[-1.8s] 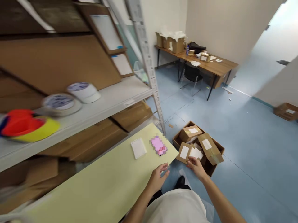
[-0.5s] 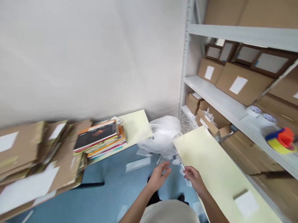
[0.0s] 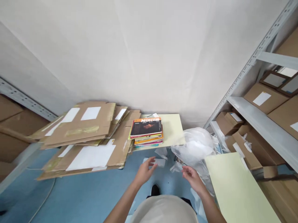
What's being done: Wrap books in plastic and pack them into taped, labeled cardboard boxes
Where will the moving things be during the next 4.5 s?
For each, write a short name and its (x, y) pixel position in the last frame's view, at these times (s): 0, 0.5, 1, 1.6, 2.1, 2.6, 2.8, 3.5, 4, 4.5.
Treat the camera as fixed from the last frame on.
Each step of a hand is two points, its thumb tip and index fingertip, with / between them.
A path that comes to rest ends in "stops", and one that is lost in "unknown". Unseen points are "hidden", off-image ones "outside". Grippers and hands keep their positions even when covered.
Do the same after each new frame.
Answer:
green and yellow illustrated book: (152, 116) (152, 116) (152, 116) (151, 122) (152, 125) (153, 111) (150, 113) (169, 138) (206, 177) outside
left hand: (157, 163)/(157, 158) (131, 152)/(130, 149) (143, 130)/(142, 128) (147, 117)/(146, 118) (147, 120)/(147, 120) (144, 105)/(146, 109) (145, 111)/(143, 110) (156, 136)/(158, 136) (196, 162)/(195, 163) (252, 204)/(241, 199)
right hand: (184, 172)/(182, 169) (158, 151)/(161, 147) (157, 131)/(158, 128) (156, 118)/(158, 118) (157, 120)/(157, 120) (160, 112)/(157, 110) (158, 118)/(154, 113) (176, 132)/(178, 132) (229, 181)/(227, 178) outside

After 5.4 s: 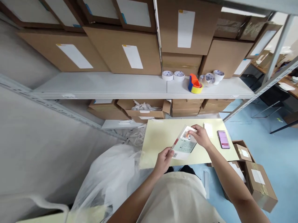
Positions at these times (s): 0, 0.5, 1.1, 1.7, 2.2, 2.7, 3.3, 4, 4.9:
green and yellow illustrated book: (185, 143) (187, 138) (185, 136) (185, 136) (180, 138) (179, 139) (181, 138) (168, 142) (158, 136)
left hand: (175, 152)/(174, 151) (176, 146)/(178, 145) (176, 146)/(178, 144) (179, 147)/(181, 146) (175, 140)/(176, 139) (168, 140)/(171, 138) (177, 149)/(173, 136) (161, 150)/(158, 144) (152, 144)/(149, 139)
right hand: (187, 131)/(189, 131) (197, 121)/(194, 122) (194, 118)/(192, 119) (191, 120)/(189, 120) (183, 124)/(182, 122) (189, 142)/(187, 134) (192, 140)/(189, 133) (175, 142)/(175, 138) (161, 138)/(163, 134)

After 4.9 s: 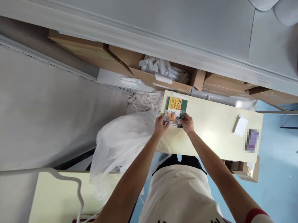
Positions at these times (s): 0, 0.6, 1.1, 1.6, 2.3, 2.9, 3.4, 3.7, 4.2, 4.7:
orange and blue tape dispenser: outside outside outside outside (228, 133) stops
translucent white plastic wrapping sheet: hidden hidden hidden hidden hidden hidden hidden (127, 167) (129, 176) (137, 187)
left hand: (168, 123)/(165, 114) (170, 121)/(169, 117) outside outside (226, 141)/(224, 133) (210, 146)/(209, 140) (172, 169)/(174, 164) (143, 181)/(136, 172) (122, 198)/(99, 182) outside/(144, 204)
right hand: (181, 120)/(183, 113) (191, 126)/(193, 120) outside unknown

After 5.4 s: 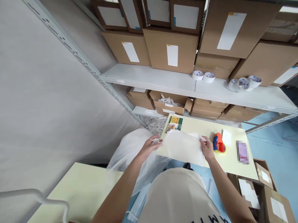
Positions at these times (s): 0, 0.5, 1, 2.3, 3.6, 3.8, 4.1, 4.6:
green and yellow illustrated book: (175, 125) (175, 125) (175, 125) (175, 125) (174, 124) (175, 123) (184, 135) (199, 149)
translucent white plastic wrapping sheet: (183, 146) (188, 146) (189, 147) (188, 150) (182, 148) stops
left hand: (159, 143)/(159, 137) (170, 142)/(168, 136) (176, 141)/(174, 145) (184, 154)/(178, 143) (170, 127)/(170, 127) (170, 126)/(171, 125) (179, 139)/(180, 137) (192, 156)/(192, 148)
right hand: (200, 138)/(199, 138) (207, 141)/(207, 143) (205, 149)/(205, 146) (197, 157)/(197, 147) (177, 128)/(178, 127) (180, 128)/(181, 127) (190, 140)/(191, 139) (206, 156)/(204, 153)

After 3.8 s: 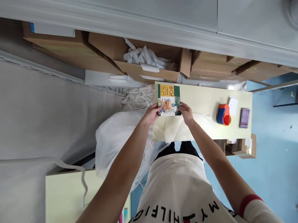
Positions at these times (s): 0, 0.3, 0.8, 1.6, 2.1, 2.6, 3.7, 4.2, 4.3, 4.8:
green and yellow illustrated book: (169, 100) (185, 115) (200, 124) (198, 124) (201, 125) (206, 120) (193, 121) (197, 124) (193, 123) (188, 120)
translucent white plastic wrapping sheet: (182, 128) (182, 128) (182, 128) (182, 128) (186, 124) (195, 123) (191, 122) (197, 126) (194, 125) (188, 122)
left hand: (163, 107)/(164, 104) (178, 121)/(179, 117) (193, 132)/(192, 123) (191, 131)/(189, 123) (194, 132)/(193, 124) (208, 129)/(207, 123) (186, 129)/(188, 122) (194, 126)/(195, 123) (190, 123)/(193, 123) (184, 123)/(180, 120)
right hand: (178, 107)/(178, 103) (193, 122)/(193, 117) (209, 131)/(206, 127) (203, 128)/(202, 125) (209, 131)/(208, 127) (207, 133)/(207, 128) (200, 128)/(201, 124) (199, 132)/(201, 128) (193, 132)/(195, 128) (192, 130)/(194, 124)

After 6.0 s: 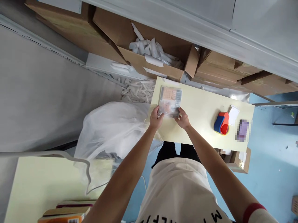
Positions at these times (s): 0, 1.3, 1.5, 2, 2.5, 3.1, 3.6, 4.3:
left hand: (163, 113)/(159, 106) (162, 197)/(156, 188) outside/(138, 219) outside outside outside outside outside
right hand: (175, 118)/(176, 107) (176, 182)/(174, 171) (156, 214)/(155, 195) outside outside outside outside outside

